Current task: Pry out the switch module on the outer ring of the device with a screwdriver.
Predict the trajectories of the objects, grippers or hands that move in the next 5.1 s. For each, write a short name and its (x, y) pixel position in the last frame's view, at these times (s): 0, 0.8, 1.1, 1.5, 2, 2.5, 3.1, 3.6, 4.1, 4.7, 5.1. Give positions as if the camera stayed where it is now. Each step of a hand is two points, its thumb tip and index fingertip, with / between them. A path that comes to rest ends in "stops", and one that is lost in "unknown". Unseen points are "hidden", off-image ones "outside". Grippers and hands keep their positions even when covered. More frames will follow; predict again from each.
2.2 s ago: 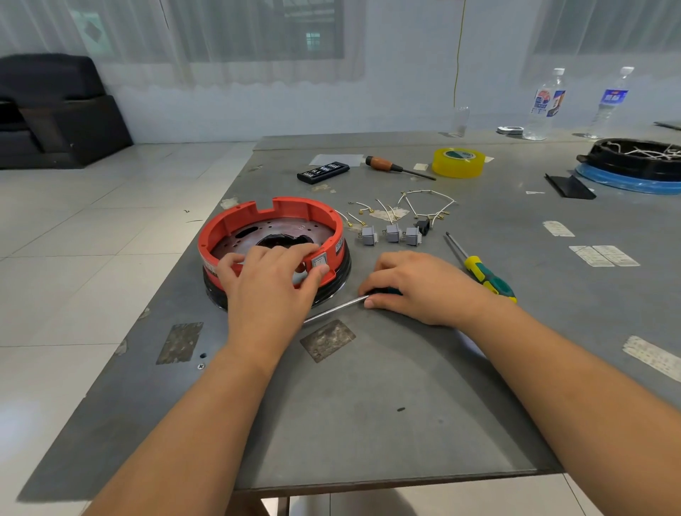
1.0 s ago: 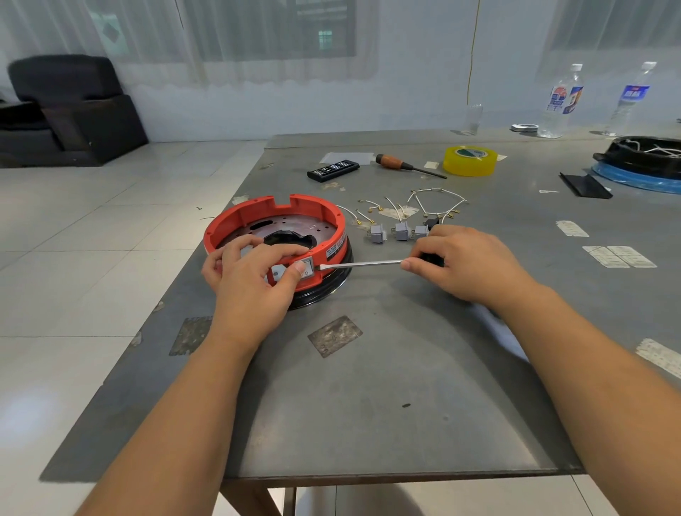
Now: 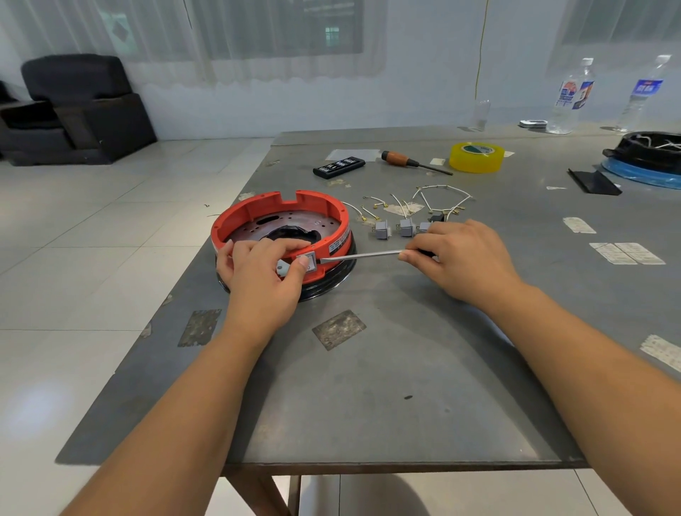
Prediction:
round red and black device housing: (283, 243) (297, 243) stops
teal-handled flathead screwdriver: (412, 251) (392, 238) (390, 236) (404, 241) (409, 249) (401, 248) (387, 239) (412, 236) (412, 242) stops
left hand: (298, 251)/(304, 238) (306, 257)/(314, 244) (309, 256)/(314, 240) (307, 257)/(314, 243) (307, 255)/(314, 243) (305, 250)/(314, 244) (304, 250)/(313, 244) (315, 261)/(317, 247) stops
right hand: (404, 251)/(412, 253) (377, 243)/(408, 243) (377, 240)/(400, 241) (386, 245)/(421, 247) (388, 253)/(427, 259) (382, 250)/(417, 255) (374, 242)/(396, 240) (391, 237)/(428, 248) (390, 241)/(429, 254) (394, 245)/(430, 257) (389, 242)/(422, 258)

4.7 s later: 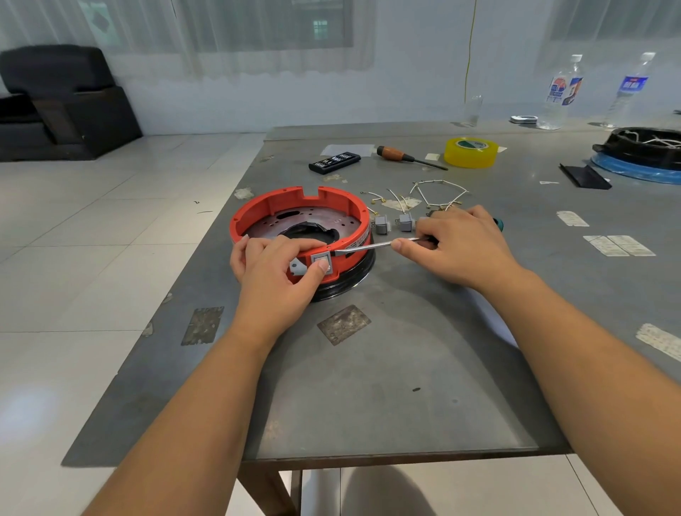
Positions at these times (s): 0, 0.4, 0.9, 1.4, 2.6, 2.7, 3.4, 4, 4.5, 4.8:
teal-handled flathead screwdriver: (417, 240) (413, 240) (388, 228) (393, 233) (375, 292) (377, 291) (438, 272) stops
left hand: (322, 255)/(322, 242) (321, 254)/(322, 242) (322, 257)/(322, 242) (318, 262)/(319, 246) (305, 252)/(323, 241) stops
right hand: (397, 240)/(432, 252) (392, 236)/(423, 253) (388, 196)/(409, 227) (389, 201)/(412, 234) (378, 290)/(374, 287) (376, 291)/(370, 286) (320, 272)/(324, 247) (329, 269)/(328, 248) stops

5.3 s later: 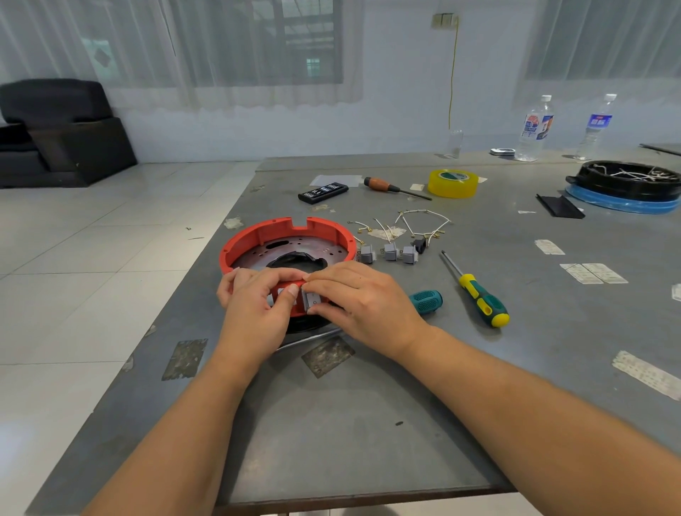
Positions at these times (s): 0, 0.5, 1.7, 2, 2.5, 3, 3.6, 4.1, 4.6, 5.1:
round red and black device housing: (291, 268) (290, 267) (292, 266) (293, 268) (293, 267) (290, 261) (303, 248) (295, 258) (295, 260) (301, 264)
teal-handled flathead screwdriver: (419, 303) (419, 303) (419, 303) (419, 303) (419, 303) (419, 303) (378, 315) (432, 276) (480, 259) (487, 270)
small gray switch module: (311, 300) (314, 294) (429, 257) stops
left hand: (292, 280)/(306, 272) (293, 284)/(306, 273) (295, 282)/(305, 278) (303, 289)/(306, 277) (319, 307)/(309, 276) (311, 303)/(301, 269) (315, 300)/(297, 265) (310, 303)/(298, 269) (311, 304)/(301, 270) (317, 307)/(306, 272)
right hand: (314, 301)/(311, 279) (316, 300)/(316, 277) (427, 263)/(425, 250) (426, 258)/(427, 243) (407, 253)/(412, 240) (347, 289)/(359, 280) (378, 327)/(368, 307) (435, 280)/(418, 264) (477, 262)/(478, 261) (483, 268)/(489, 275)

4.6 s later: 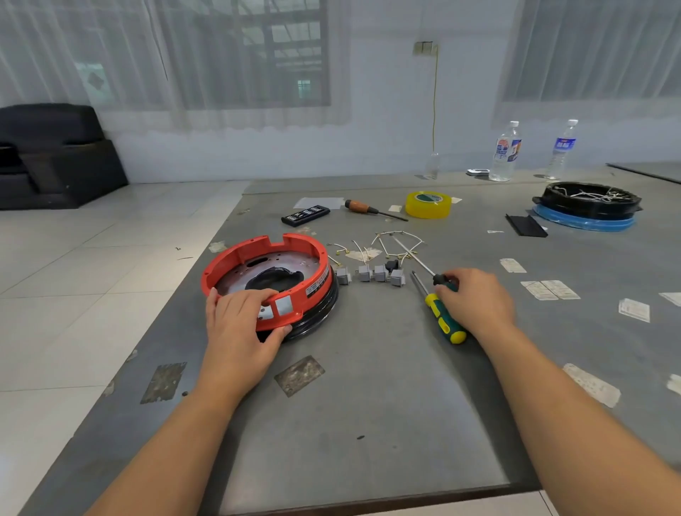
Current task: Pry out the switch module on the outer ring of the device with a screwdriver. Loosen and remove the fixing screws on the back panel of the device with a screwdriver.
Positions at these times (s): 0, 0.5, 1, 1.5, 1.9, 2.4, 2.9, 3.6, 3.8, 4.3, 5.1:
round red and black device housing: (270, 285) (275, 289) (278, 253) (247, 237) (269, 234) (285, 234) (271, 238) (273, 239) (272, 239) (254, 230) (243, 235)
teal-handled flathead screwdriver: (442, 280) (449, 290) (443, 295) stops
yellow and green screwdriver: (437, 307) (437, 307) (437, 307) (437, 307) (437, 307) (437, 307) (437, 307) (425, 306) (422, 299) (310, 297) (288, 311)
left hand: (286, 326)/(275, 295) (291, 329)/(280, 296) (280, 303)/(249, 274) (206, 282)/(208, 272) (222, 281)/(239, 267) (278, 297)/(261, 279) (270, 311)/(250, 288) (270, 309)/(246, 289) (270, 309)/(247, 291) (266, 297)/(236, 279) (257, 304)/(227, 284)
right hand: (441, 283)/(443, 281) (447, 288)/(454, 294) (356, 277)/(354, 278) (298, 289)/(312, 290) (310, 300)/(308, 288) (327, 285)/(327, 274) (381, 284)/(380, 275) (433, 314)/(426, 305) (433, 303)/(426, 294) (329, 298)/(332, 293) (326, 308)/(326, 302)

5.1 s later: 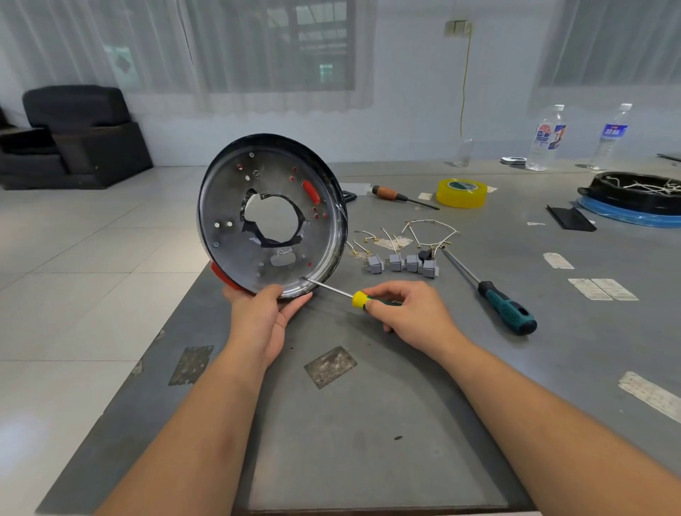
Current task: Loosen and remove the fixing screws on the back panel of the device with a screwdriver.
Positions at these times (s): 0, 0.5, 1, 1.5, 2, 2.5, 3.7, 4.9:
round red and black device housing: (272, 217) (282, 214) (283, 215) (284, 211) (266, 209) (264, 210) (281, 209) (288, 214)
yellow and green screwdriver: (364, 301) (365, 303) (358, 302) (362, 304) (366, 302) (379, 277) (361, 296) (367, 294)
left hand: (285, 290)/(255, 267) (285, 289)/(253, 261) (283, 285)/(254, 258) (282, 281)/(249, 252) (279, 285)/(249, 264) (279, 280)/(252, 264) (288, 287)/(254, 257) (288, 292)/(258, 258)
right hand: (360, 297)/(359, 291) (368, 306)/(361, 297) (367, 307)/(355, 291) (358, 299)/(356, 296) (371, 299)/(363, 294) (387, 288)/(395, 268) (376, 285)/(382, 294) (377, 300)/(370, 280)

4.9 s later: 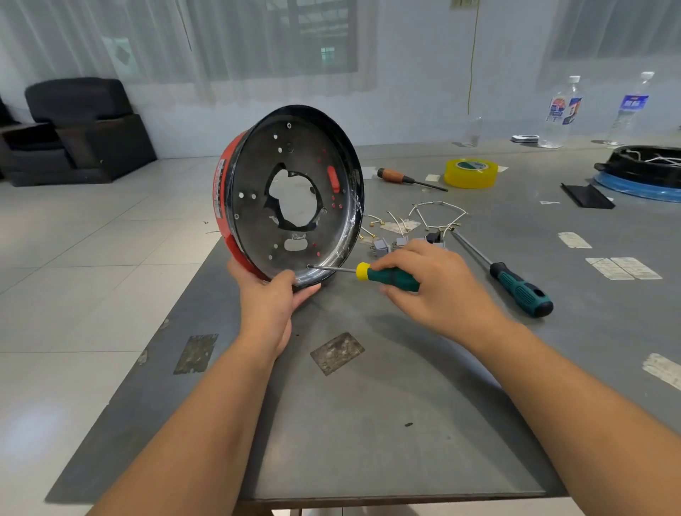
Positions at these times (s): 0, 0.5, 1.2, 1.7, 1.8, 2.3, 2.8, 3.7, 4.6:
right hand: (384, 284)/(376, 263) (409, 240)/(400, 264) (403, 239)/(403, 247) (395, 255)/(394, 235) (394, 263)/(399, 233) (403, 236)/(408, 227) (402, 250)/(399, 229) (410, 237)/(402, 237) (409, 242)/(403, 236)

